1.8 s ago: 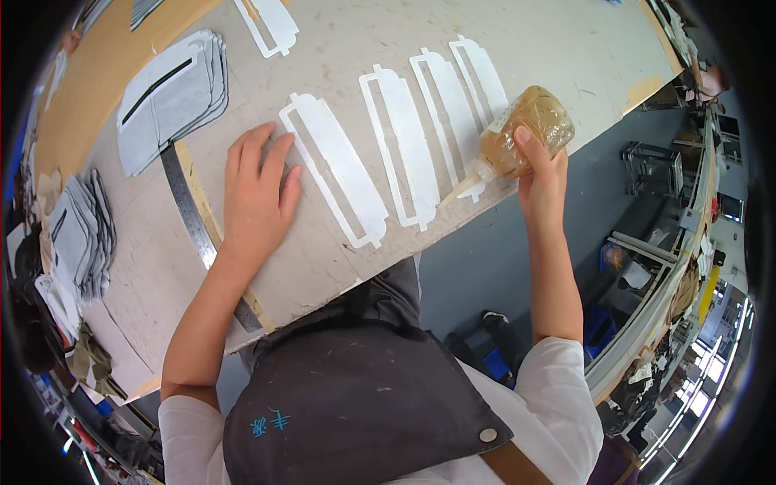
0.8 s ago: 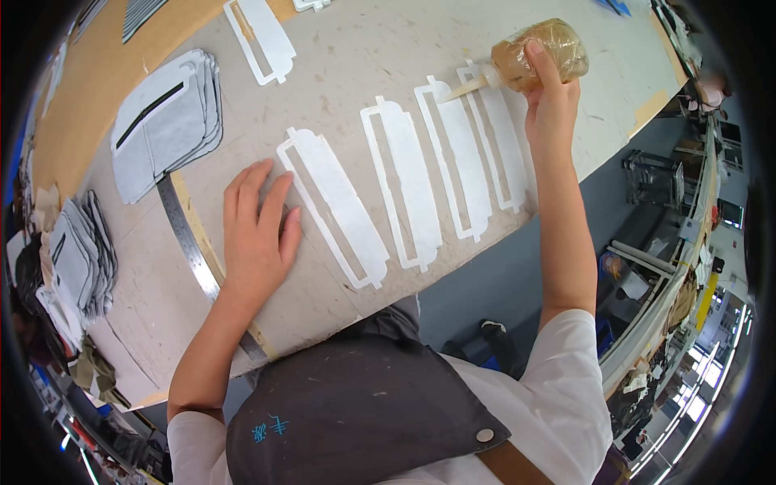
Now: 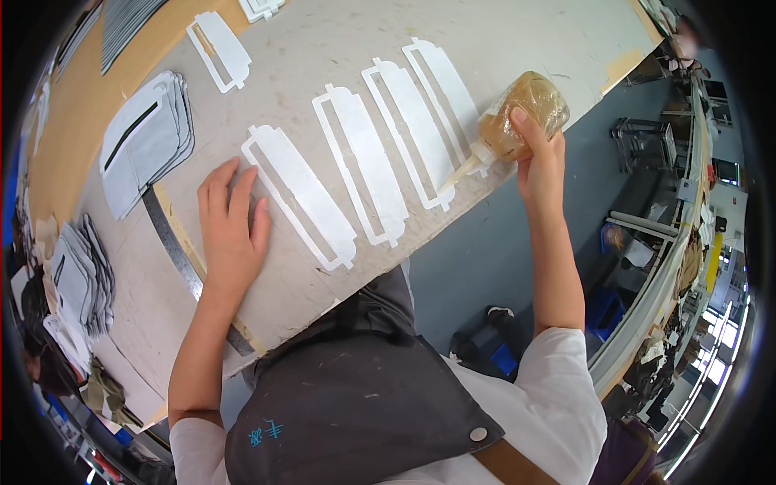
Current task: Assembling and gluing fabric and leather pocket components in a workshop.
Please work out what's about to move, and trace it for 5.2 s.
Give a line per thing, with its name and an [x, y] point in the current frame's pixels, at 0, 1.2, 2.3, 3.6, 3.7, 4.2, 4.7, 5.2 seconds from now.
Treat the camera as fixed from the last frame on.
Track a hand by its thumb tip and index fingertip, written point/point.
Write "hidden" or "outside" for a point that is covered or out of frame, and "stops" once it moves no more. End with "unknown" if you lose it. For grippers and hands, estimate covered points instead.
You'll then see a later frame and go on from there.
clear squeeze bottle of amber glue: [521, 118] [473, 26] [512, 128] [517, 57] [522, 67] [534, 116] [520, 19] [513, 17]
right hand: [519, 108]/[515, 93] [465, 16]/[465, 9] [507, 122]/[506, 103] [513, 47]/[510, 40] [518, 57]/[515, 49] [532, 105]/[527, 91] [517, 6]/[518, 2] [504, 1]/outside

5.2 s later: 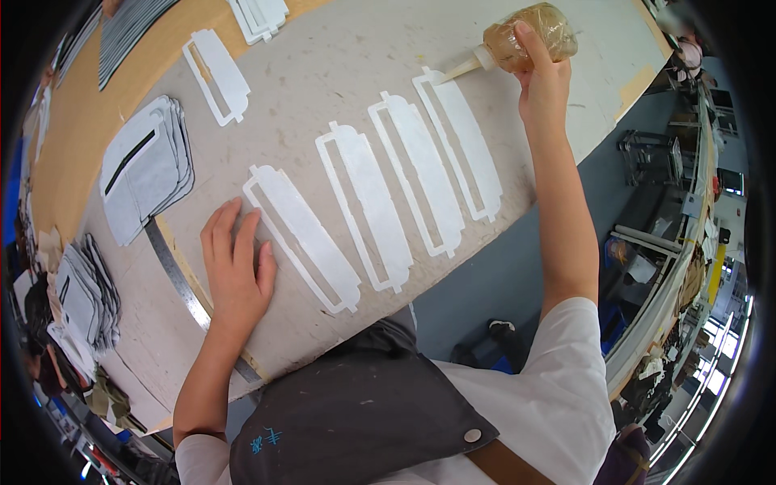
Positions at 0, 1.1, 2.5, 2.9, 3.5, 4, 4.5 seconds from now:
clear squeeze bottle of amber glue: [527, 40] [561, 140] [535, 66] [524, 53] [519, 55] [535, 85] [547, 128]
right hand: [519, 24]/[522, 18] [558, 131]/[555, 116] [532, 52]/[533, 44] [518, 41]/[524, 33] [513, 46]/[513, 37] [528, 75]/[528, 67] [540, 123]/[543, 106]

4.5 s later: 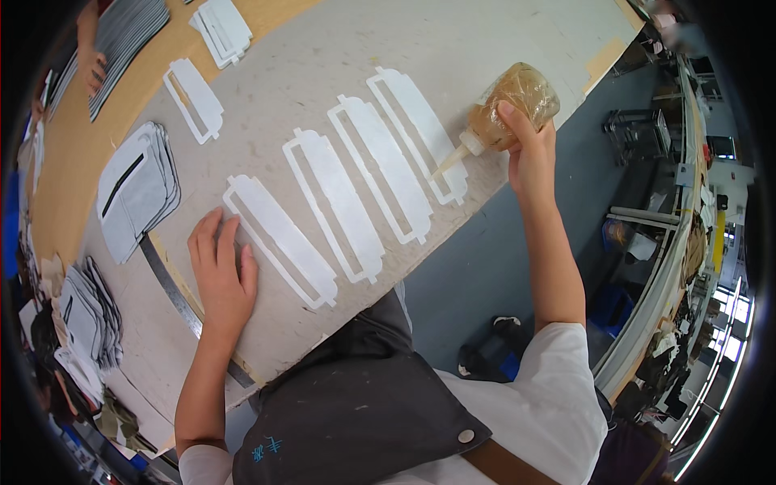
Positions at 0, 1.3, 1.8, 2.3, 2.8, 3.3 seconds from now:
clear squeeze bottle of amber glue: [513, 108] [501, 36] [521, 66] [547, 112] [542, 58] [517, 43]
right hand: [503, 103]/[507, 88] [490, 27]/[497, 19] [513, 56]/[517, 48] [541, 105]/[542, 91] [529, 56]/[547, 43] [491, 37]/[497, 24]

